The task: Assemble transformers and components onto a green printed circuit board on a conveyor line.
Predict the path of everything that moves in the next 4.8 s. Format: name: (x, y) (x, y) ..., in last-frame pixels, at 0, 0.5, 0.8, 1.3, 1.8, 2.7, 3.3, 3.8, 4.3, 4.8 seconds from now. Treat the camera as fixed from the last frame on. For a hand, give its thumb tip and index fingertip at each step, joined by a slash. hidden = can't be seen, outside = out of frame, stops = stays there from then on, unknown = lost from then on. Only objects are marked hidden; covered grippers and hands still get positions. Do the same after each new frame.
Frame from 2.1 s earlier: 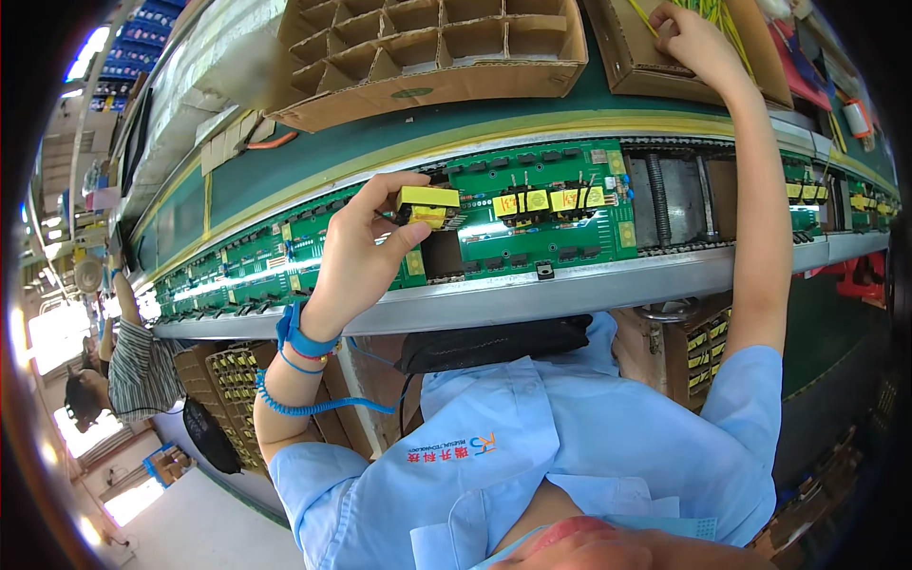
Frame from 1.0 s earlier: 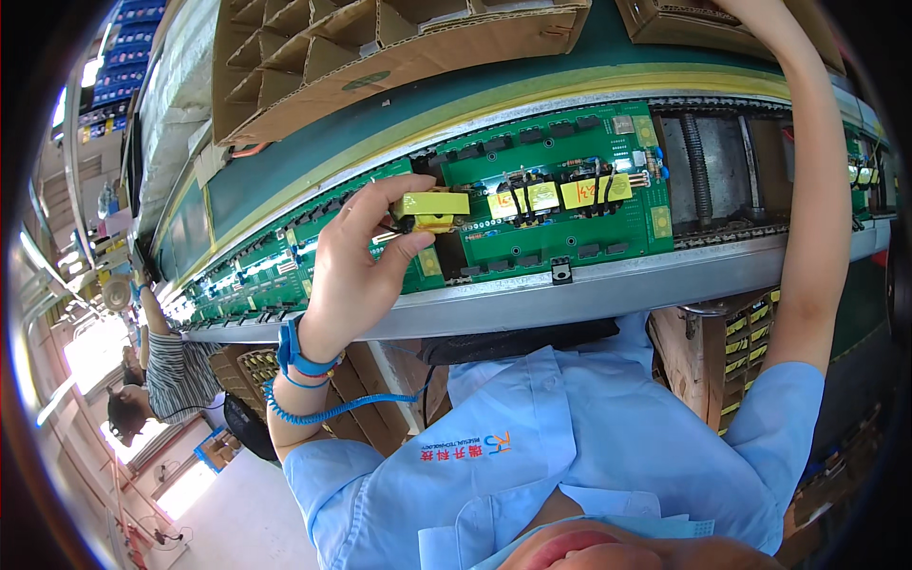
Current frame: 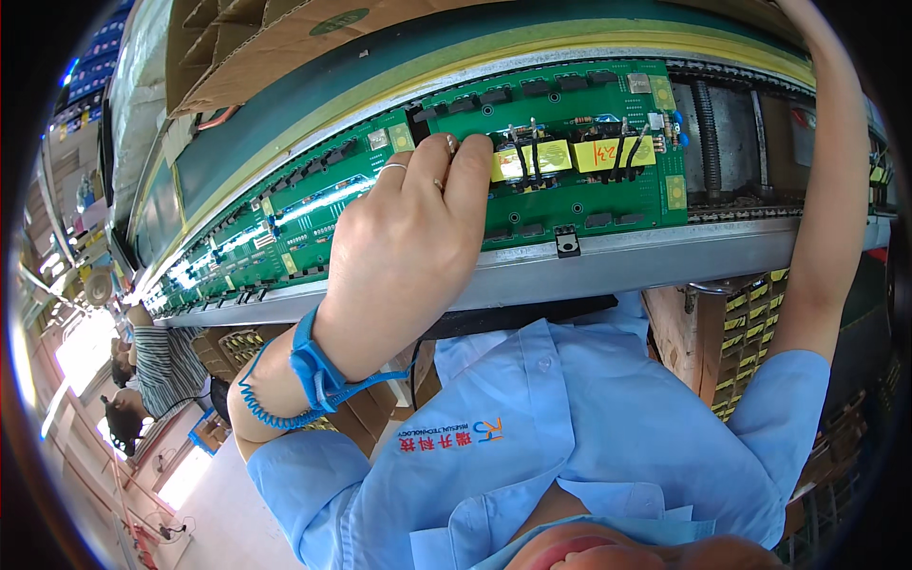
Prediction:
green circuit board: (549, 154) (591, 147) (692, 123) (785, 114) (798, 110) hidden hidden hidden hidden hidden
green circuit board: (331, 197) (331, 197) (331, 197) (331, 197) (331, 197) (331, 197) (331, 197) (331, 197) (350, 207) (435, 173)
yellow transformer: (467, 165) (625, 139) (686, 135) (747, 137) (755, 129) (856, 312) (856, 312) (856, 312) (856, 312) hidden
left hand: (455, 200)/(475, 139) (513, 174)/(506, 148) (612, 142)/(614, 96) (722, 154)/(754, 61) (721, 137)/(727, 50) (532, 254)/(521, 115) (340, 265)/(308, 187) (270, 278)/(242, 240) (365, 265)/(298, 202) (455, 287)/(410, 178)

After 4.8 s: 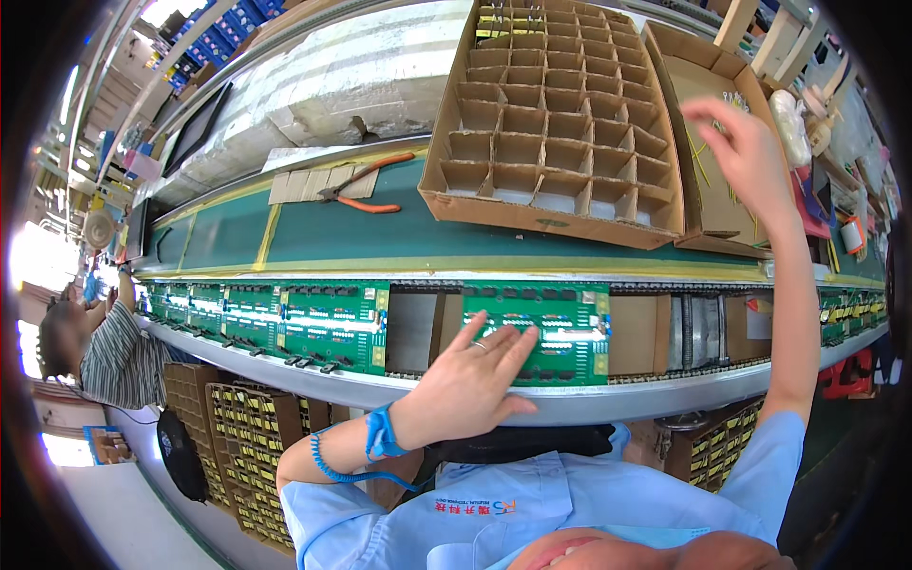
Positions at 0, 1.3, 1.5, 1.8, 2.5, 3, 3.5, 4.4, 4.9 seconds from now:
yellow transformer: hidden (686, 39) (704, 127) (701, 125) (741, 110) (777, 176) (744, 201) (703, 270) (701, 270)
yellow transformer: hidden (534, 16) (538, 19) (503, 50) (397, 168) (414, 158) (483, 273) (499, 323) (506, 324)
left hand: (531, 408)/(530, 329) (532, 18)/(522, 14) (546, 21)/(524, 15) outside (400, 166)/(387, 150) (421, 178)/(404, 156) (493, 297)/(475, 251) (497, 337)/(501, 298) (501, 340)/(508, 302)
right hand: (705, 125)/(691, 110) (699, 15)/(696, 26) (703, 99)/(714, 111) (704, 110)/(698, 88) (740, 115)/(739, 100) (774, 181)/(771, 152) (755, 213)/(747, 179) (705, 283)/(698, 237) (701, 285)/(697, 238)

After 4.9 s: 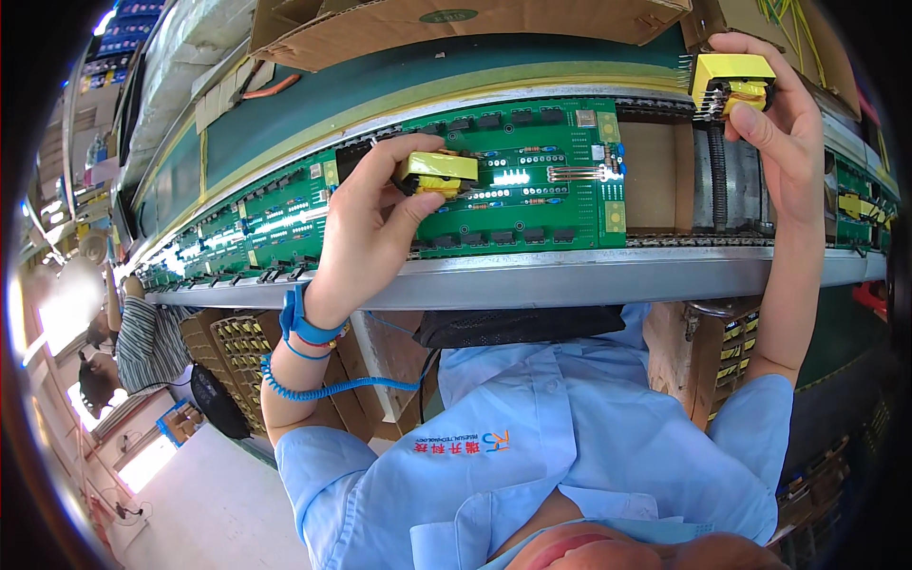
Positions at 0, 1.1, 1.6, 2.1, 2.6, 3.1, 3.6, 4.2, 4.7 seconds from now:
yellow transformer: (731, 85) (727, 102) (675, 129) (604, 134) (595, 145) (571, 165) (559, 176) (546, 169) (621, 173)
yellow transformer: (440, 174) (498, 183) (489, 180) (485, 182) (484, 181) (485, 181) (495, 181) (489, 177) (543, 173)
left hand: (438, 196)/(436, 143) (468, 200)/(492, 154) (479, 206)/(497, 161) (483, 210)/(481, 107) (487, 209)/(493, 123) (489, 212)/(496, 127) (487, 208)/(498, 154) (479, 204)/(499, 160) (524, 205)/(536, 151)
right hand: (735, 107)/(718, 41) (721, 131)/(712, 58) (681, 163)/(655, 80) (615, 164)/(583, 106) (604, 174)/(570, 113) (580, 179)/(552, 143) (580, 187)/(563, 168) (570, 189)/(540, 160) (674, 122)/(654, 50)

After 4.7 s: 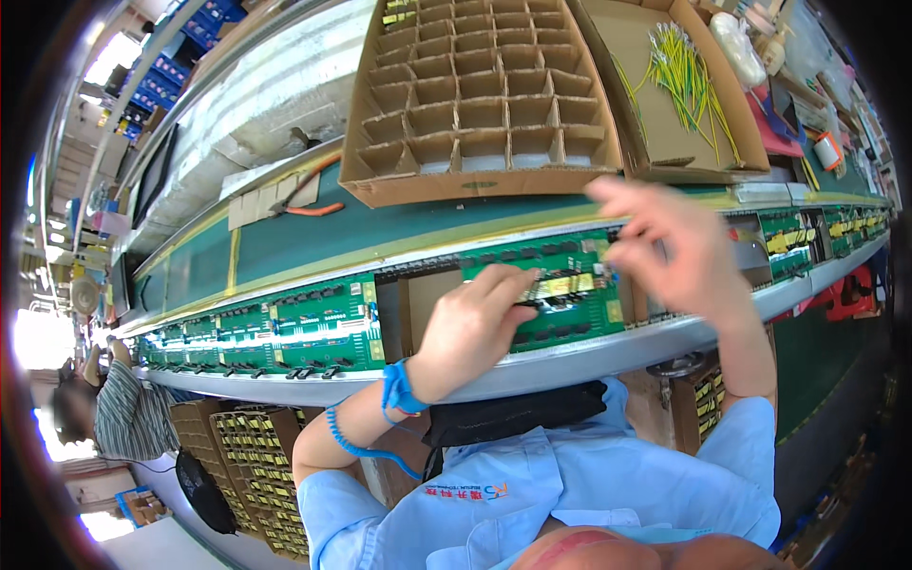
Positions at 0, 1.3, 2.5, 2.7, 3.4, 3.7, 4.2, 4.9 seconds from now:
yellow transformer: hidden hidden (457, 290) (478, 284) (523, 287) (526, 289) (526, 292) (535, 292)
yellow-green wire: hidden (701, 126) (713, 123) (710, 127) (708, 128) (710, 126) (711, 126) (700, 217)
left hand: (526, 315)/(534, 275) outside (433, 300)/(428, 252) (463, 300)/(460, 259) (489, 307)/(510, 267) (493, 311)/(517, 270) (492, 314)/(520, 275) (497, 317)/(523, 279)
right hand: (620, 243)/(605, 200) (709, 130)/(714, 128) (713, 120)/(716, 116) (715, 119)/(720, 115) (718, 121)/(719, 117) (714, 115)/(719, 114) (715, 119)/(717, 114) (664, 237)/(666, 231)

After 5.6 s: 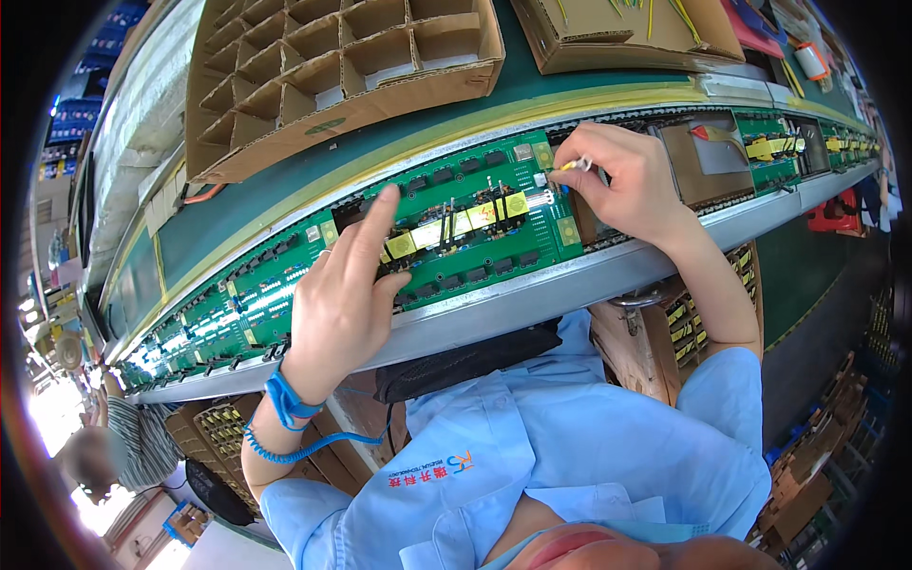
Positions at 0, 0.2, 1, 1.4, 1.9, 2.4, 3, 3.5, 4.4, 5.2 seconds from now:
green circuit board: (463, 224) (459, 224) (655, 155) (779, 147) stops
green circuit board: (276, 285) (276, 285) (276, 285) (276, 285) (297, 289) (389, 247) (419, 240) stops
yellow transformer: (494, 212) (494, 212) (679, 177) (672, 359) (672, 359) (672, 359) hidden hidden hidden hidden
yellow transformer: (442, 229) (442, 229) (640, 178) (657, 270) (657, 270) (657, 270) hidden hidden hidden hidden
yellow transformer: (398, 247) (383, 250) (607, 186) (653, 230) (653, 230) (653, 230) hidden hidden hidden hidden
yellow-green wire: (573, 167) (554, 170) hidden hidden hidden hidden hidden hidden hidden hidden
cardboard box with dividers: (339, 71) (339, 71) (339, 71) (339, 71) (339, 71) (339, 71) (339, 71) outside outside (345, 97)
left hand: (393, 277)/(392, 194) (384, 277)/(362, 187) (612, 212)/(620, 129) (500, 272)/(516, 210) (295, 320)/(249, 293) (396, 327)/(354, 264) (210, 9)/(190, 13) (254, 12)/(252, 13) outside outside
right hand: (557, 173)/(571, 165) (559, 172)/(572, 165) (604, 282)/(561, 253) (684, 242)/(650, 198) (705, 213)/(681, 187) (724, 210)/(706, 182) (743, 162)/(739, 154) outside unknown

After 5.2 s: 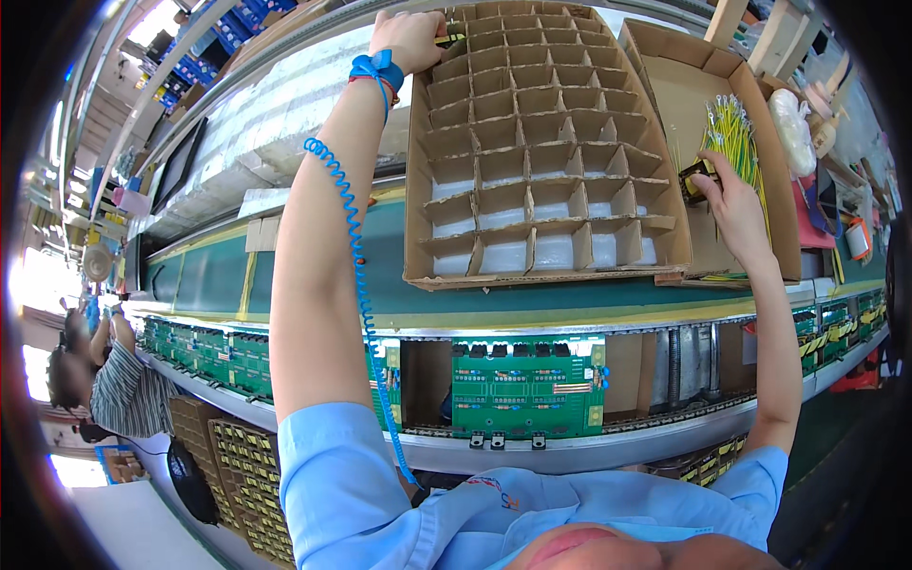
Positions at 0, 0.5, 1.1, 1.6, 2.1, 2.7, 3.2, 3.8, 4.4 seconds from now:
yellow transformer: (698, 180) (703, 188) (602, 358) (581, 364) (552, 386) (546, 389) (544, 388) stops
yellow transformer: (450, 40) (423, 114) (388, 238) (329, 240) (464, 370) (481, 371) (468, 375) (481, 384) (512, 387)
left hand: (442, 51)/(437, 35) (356, 47)/outside (389, 245)/(393, 207) (326, 253)/(309, 217) (464, 388)/(459, 347) (480, 385)/(475, 349) (468, 391)/(465, 352) (471, 400)/(477, 368) (487, 401)/(515, 370)
right hand: (700, 174)/(704, 151) (697, 199)/(701, 164) (609, 373)/(599, 327) (590, 380)/(578, 342) (568, 392)/(551, 368) (574, 390)/(557, 378) (566, 394)/(551, 383) stops

